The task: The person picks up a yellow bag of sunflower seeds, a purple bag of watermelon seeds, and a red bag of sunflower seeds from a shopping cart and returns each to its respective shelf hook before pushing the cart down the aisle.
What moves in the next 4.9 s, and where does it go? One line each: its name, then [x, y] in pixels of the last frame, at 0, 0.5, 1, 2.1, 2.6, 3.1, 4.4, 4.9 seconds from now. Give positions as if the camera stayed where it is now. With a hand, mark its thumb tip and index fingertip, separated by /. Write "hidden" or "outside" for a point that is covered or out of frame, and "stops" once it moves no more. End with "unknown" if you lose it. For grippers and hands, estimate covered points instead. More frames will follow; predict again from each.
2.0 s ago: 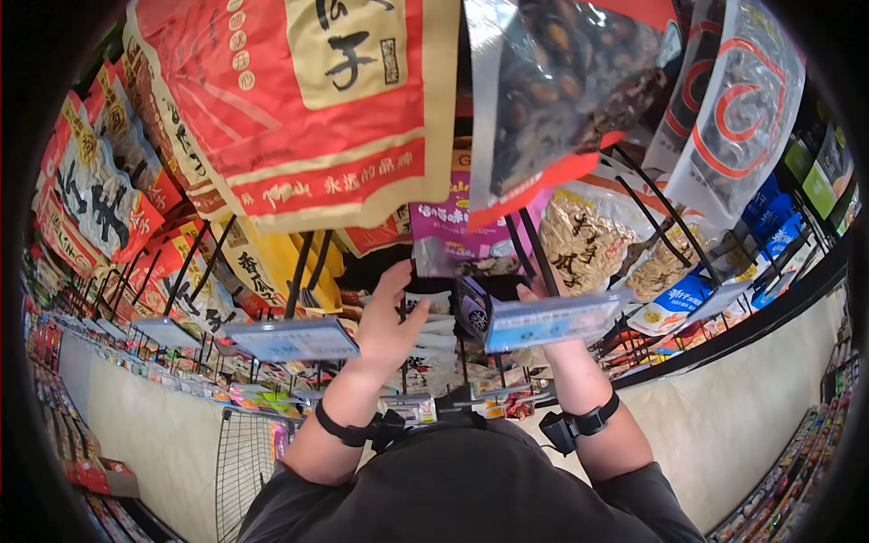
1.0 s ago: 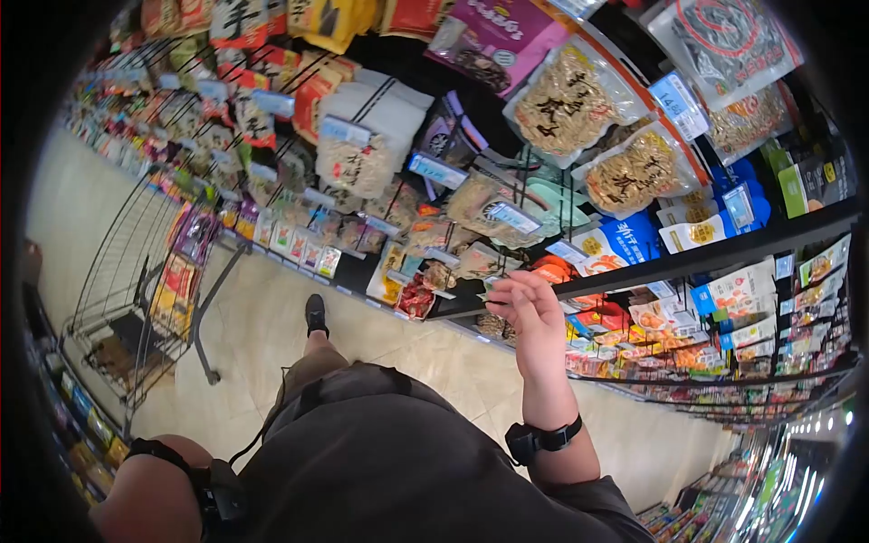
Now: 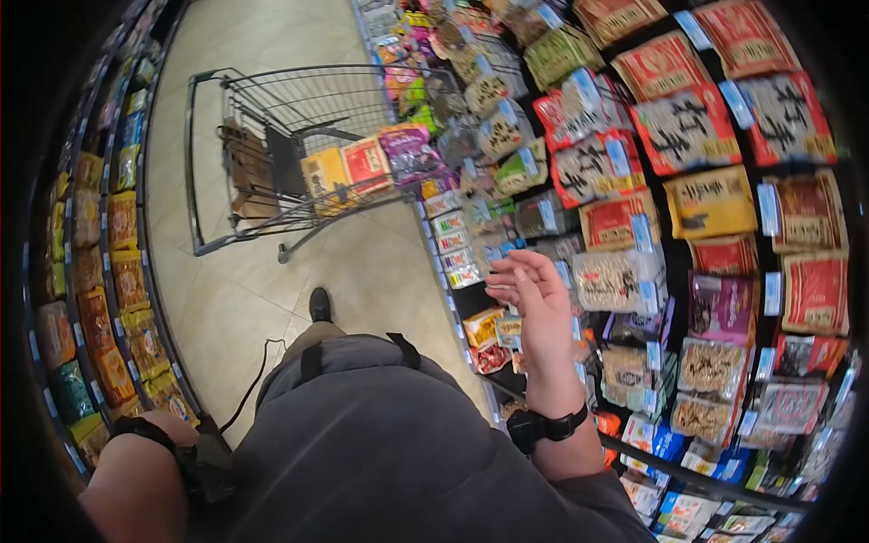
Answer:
red sunflower seed bag: [365, 163] [365, 163] [365, 163] [364, 162] [354, 129] [345, 67] hidden hidden
right hand: [520, 272]/[512, 255] [427, 183]/[420, 171] [441, 119]/[435, 116] [383, 163]/[382, 167] [373, 137]/[372, 147] [359, 86]/[365, 79] unknown

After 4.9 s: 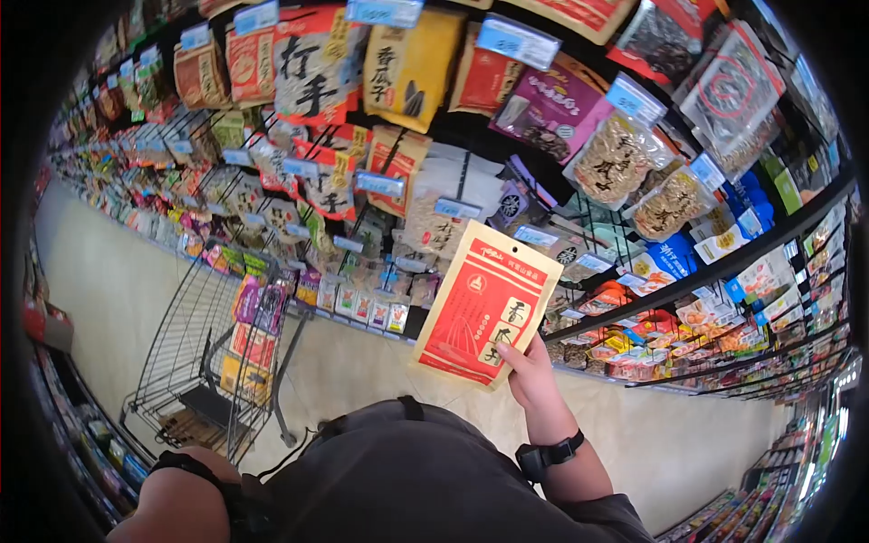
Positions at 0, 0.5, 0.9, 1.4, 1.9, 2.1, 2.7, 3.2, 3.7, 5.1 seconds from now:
red sunflower seed bag: hidden hidden [505, 240] [482, 154] [480, 130] [480, 140] [475, 145] [479, 130] [487, 100] [485, 84]

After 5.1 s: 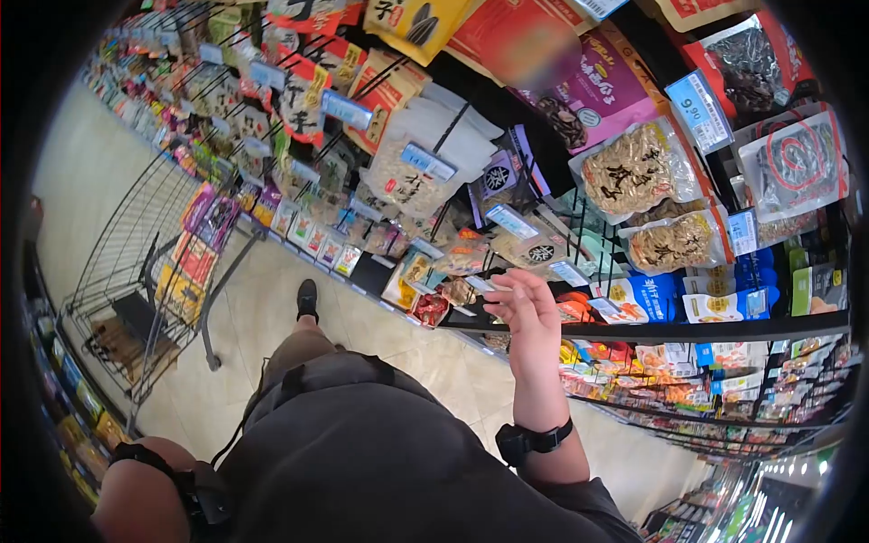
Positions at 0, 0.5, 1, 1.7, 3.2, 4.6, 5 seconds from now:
purple watermelon seed bag: [210, 217] [210, 217] [210, 217] [210, 217] [209, 217] [49, 282] [66, 284]

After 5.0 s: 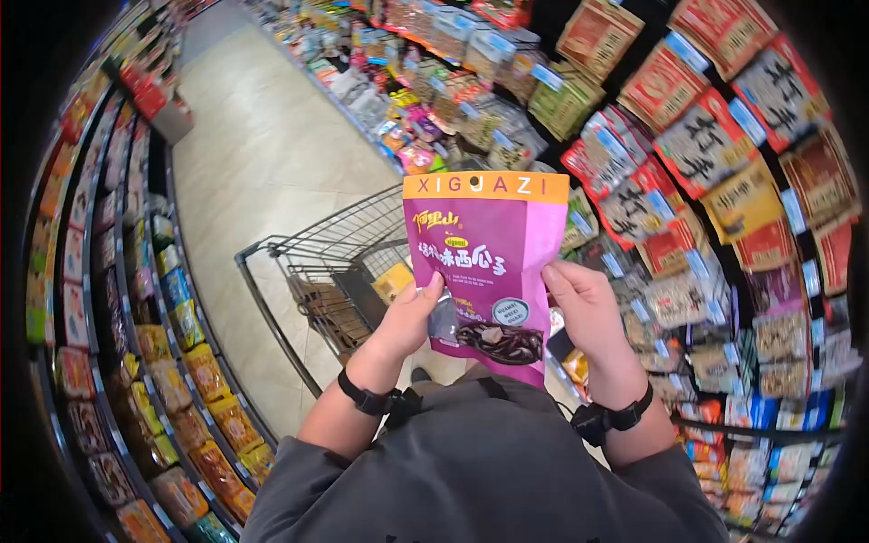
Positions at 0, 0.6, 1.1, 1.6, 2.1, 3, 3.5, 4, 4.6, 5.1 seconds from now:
purple watermelon seed bag: [485, 274] [625, 332] [719, 415] [730, 438] [736, 407] [776, 313] [773, 314] [769, 316] [771, 300] [771, 286]
left hand: [436, 272]/[460, 267] [597, 315]/[603, 314] [697, 409]/[693, 404] [719, 453]/[721, 443] [731, 421]/[736, 402] [770, 320]/[773, 304] [769, 318]/[769, 300] [764, 320]/[768, 306] [767, 304]/[767, 286] [766, 287]/[766, 267]
right hand: [543, 268]/[535, 272] [652, 365]/[653, 372] [734, 451]/[731, 458] [731, 461]/[731, 458] [730, 429]/[729, 422] [767, 340]/[770, 332] [766, 337]/[767, 331] [764, 339]/[764, 334] [767, 323]/[770, 317] [765, 315]/[770, 308]

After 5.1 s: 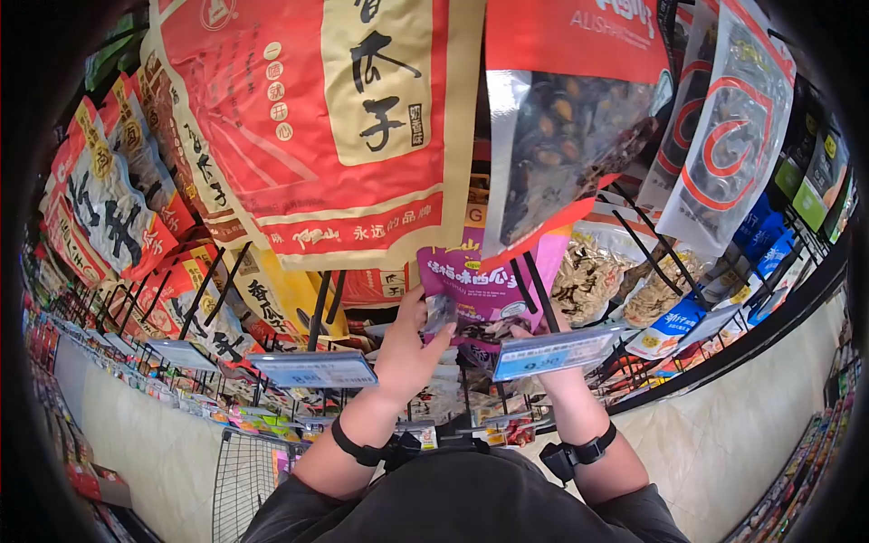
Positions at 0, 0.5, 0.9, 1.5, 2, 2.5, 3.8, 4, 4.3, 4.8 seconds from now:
left hand: [453, 328]/[431, 291] [438, 397]/[421, 358] [458, 506]/[448, 480] outside outside unknown
right hand: [519, 331]/[524, 304] [579, 399]/[583, 370] [622, 478]/[621, 466] outside outside outside [304, 525]/[308, 519] stops

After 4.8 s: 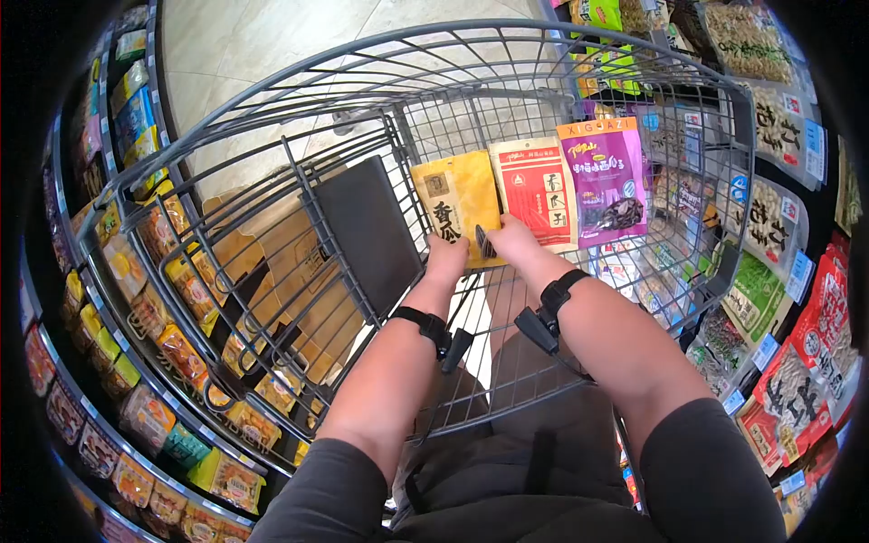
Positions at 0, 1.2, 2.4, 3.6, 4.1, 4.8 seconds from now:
yellow sunflower seed bag: [460, 208] [476, 226] outside outside outside hidden
left hand: [465, 242]/[447, 235] [461, 256]/[443, 245] outside outside unknown
right hand: [488, 231]/[495, 223] [508, 239]/[519, 240] outside unknown

